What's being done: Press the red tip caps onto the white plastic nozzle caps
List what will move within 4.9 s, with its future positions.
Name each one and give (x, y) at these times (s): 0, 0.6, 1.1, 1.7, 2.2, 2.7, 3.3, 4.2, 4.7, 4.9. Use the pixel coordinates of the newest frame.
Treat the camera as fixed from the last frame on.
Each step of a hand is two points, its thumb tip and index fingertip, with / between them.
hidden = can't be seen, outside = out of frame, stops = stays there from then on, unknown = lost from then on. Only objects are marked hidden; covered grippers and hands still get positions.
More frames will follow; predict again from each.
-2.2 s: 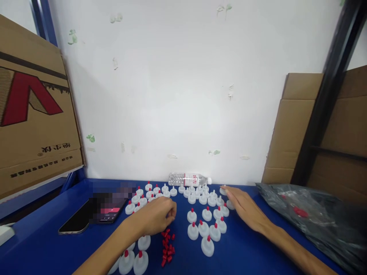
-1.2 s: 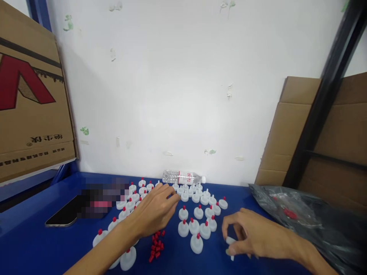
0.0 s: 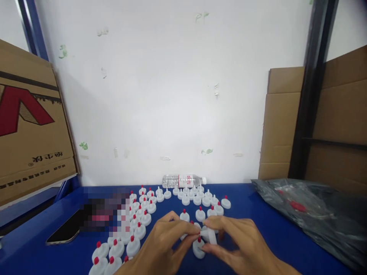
white plastic nozzle cap: (210, 235) (210, 236) (209, 235) (208, 244) (224, 213) (225, 206) (236, 223) hidden hidden hidden
white plastic nozzle cap: (160, 197) (160, 197) (160, 197) (160, 197) (160, 198) (159, 198) (161, 209) (208, 224) (209, 228) (207, 231)
red tip cap: (200, 232) hidden hidden (198, 239) (217, 210) (222, 200) hidden hidden hidden hidden
left hand: (197, 236)/(203, 236) (189, 234)/(202, 238) (192, 237)/(199, 240) (191, 241)/(199, 252) (176, 211)/(177, 219) (149, 200)/(161, 193) (160, 205)/(164, 203) (181, 224)/(183, 223) (165, 246)/(167, 242) (173, 248)/(174, 241)
right hand: (204, 249)/(206, 227) (205, 245)/(203, 227) (202, 247)/(204, 225) (201, 261)/(204, 234) (219, 214)/(214, 207) (222, 201)/(225, 203) (229, 205)/(236, 210) (207, 234)/(202, 217) (206, 239)/(200, 220) (205, 240)/(200, 222)

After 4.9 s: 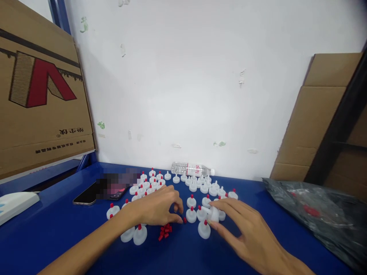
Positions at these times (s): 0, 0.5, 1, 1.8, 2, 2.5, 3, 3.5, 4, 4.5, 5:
white plastic nozzle cap: (213, 215) (213, 215) (213, 215) (213, 218) (213, 219) (208, 230) (241, 185) (242, 202) hidden hidden hidden
red tip cap: (185, 220) (189, 214) (194, 207) (202, 210) (209, 205) (225, 193) (237, 183) hidden hidden hidden hidden
left hand: (182, 223)/(183, 218) (184, 218)/(185, 218) (196, 210)/(193, 210) (204, 212)/(204, 224) (205, 212)/(202, 229) (208, 225)/(198, 242) (176, 191)/(176, 195) (168, 192)/(168, 200) (168, 211)/(168, 217) (168, 208)/(167, 213) (163, 209)/(163, 213)
right hand: (214, 221)/(210, 205) (214, 221)/(210, 205) (214, 221)/(208, 204) (215, 223)/(209, 208) (215, 226)/(208, 209) (210, 231)/(200, 222) (237, 184)/(235, 184) (237, 193)/(241, 200) (229, 192)/(222, 188) (226, 196)/(219, 190) (228, 192)/(221, 188)

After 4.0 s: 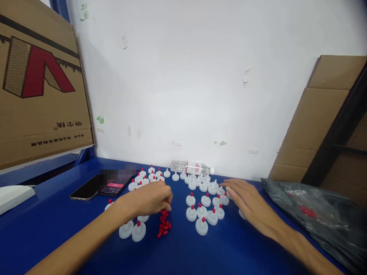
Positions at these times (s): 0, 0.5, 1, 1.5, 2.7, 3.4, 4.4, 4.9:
white plastic nozzle cap: (220, 191) (220, 191) (220, 188) hidden (212, 212) (210, 214) (230, 179) (236, 190)
red tip cap: (165, 211) hidden hidden hidden (204, 207) hidden (230, 172) hidden
left hand: (167, 209)/(167, 214) (167, 206)/(166, 211) (162, 207)/(162, 211) (173, 196)/(176, 199) (202, 209)/(206, 210) (202, 209)/(199, 224) (186, 193)/(181, 200) (185, 194)/(190, 190)

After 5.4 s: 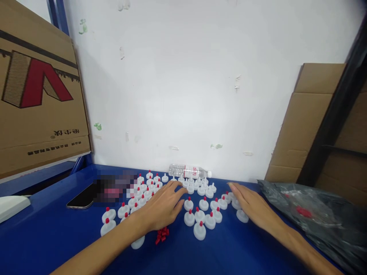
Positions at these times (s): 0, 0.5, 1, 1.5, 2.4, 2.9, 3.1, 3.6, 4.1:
white plastic nozzle cap: (184, 179) (185, 179) (196, 188) (212, 210) (211, 209) (211, 210) (211, 210) (211, 212) (211, 217)
red tip cap: hidden hidden hidden hidden (163, 218) (171, 205) (172, 204) (187, 205) (199, 212)
left hand: (182, 200)/(188, 195) (185, 187)/(189, 185) (191, 187)/(192, 188) (194, 202)/(197, 206) (159, 217)/(164, 219) (165, 211)/(171, 214) (168, 210)/(173, 212) (188, 208)/(191, 208) (199, 213)/(204, 214)
right hand: (233, 186)/(227, 186) (229, 188)/(225, 195) (221, 198)/(217, 189) (209, 215)/(206, 204) (210, 217)/(207, 205) (210, 217)/(208, 204) (209, 217)/(207, 204) (209, 220)/(205, 207) (209, 224)/(206, 209)

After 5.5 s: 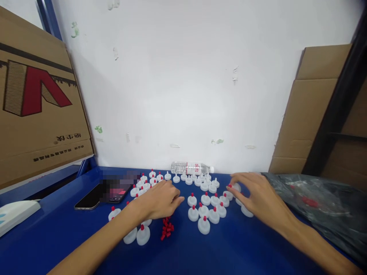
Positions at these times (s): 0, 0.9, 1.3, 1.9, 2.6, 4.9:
white plastic nozzle cap: (235, 189) (237, 206) (235, 208) stops
white plastic nozzle cap: (216, 183) (216, 183) (216, 183) (214, 174) (202, 178) hidden
red tip cap: (230, 186) hidden hidden (236, 202) stops
left hand: (181, 199)/(171, 207) (178, 201)/(173, 210) (179, 205)/(174, 210) (181, 194)/(180, 198) (182, 216)/(182, 216) (170, 219)/(171, 218)
right hand: (231, 187)/(232, 188) (230, 197)/(229, 198) (225, 186)/(224, 187) (210, 174)/(215, 178) (207, 185)/(195, 174) unknown

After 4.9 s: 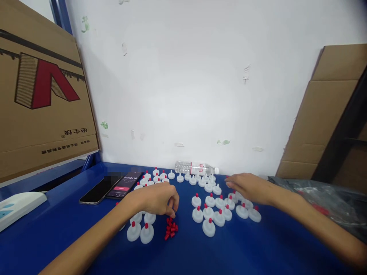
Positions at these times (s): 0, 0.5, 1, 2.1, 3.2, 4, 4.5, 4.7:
white plastic nozzle cap: (217, 190) (217, 190) (218, 185) (205, 188) (219, 192) stops
red tip cap: (171, 217) hidden hidden (198, 186) hidden hidden hidden hidden
red tip cap: hidden hidden hidden hidden (171, 220) (176, 211) (190, 185) (195, 188)
left hand: (174, 218)/(175, 217) (173, 209)/(174, 214) (181, 195)/(184, 196) (198, 188)/(197, 200) (172, 221)/(175, 219) (177, 214)/(176, 215) (190, 191)/(191, 192) (197, 189)/(197, 192)

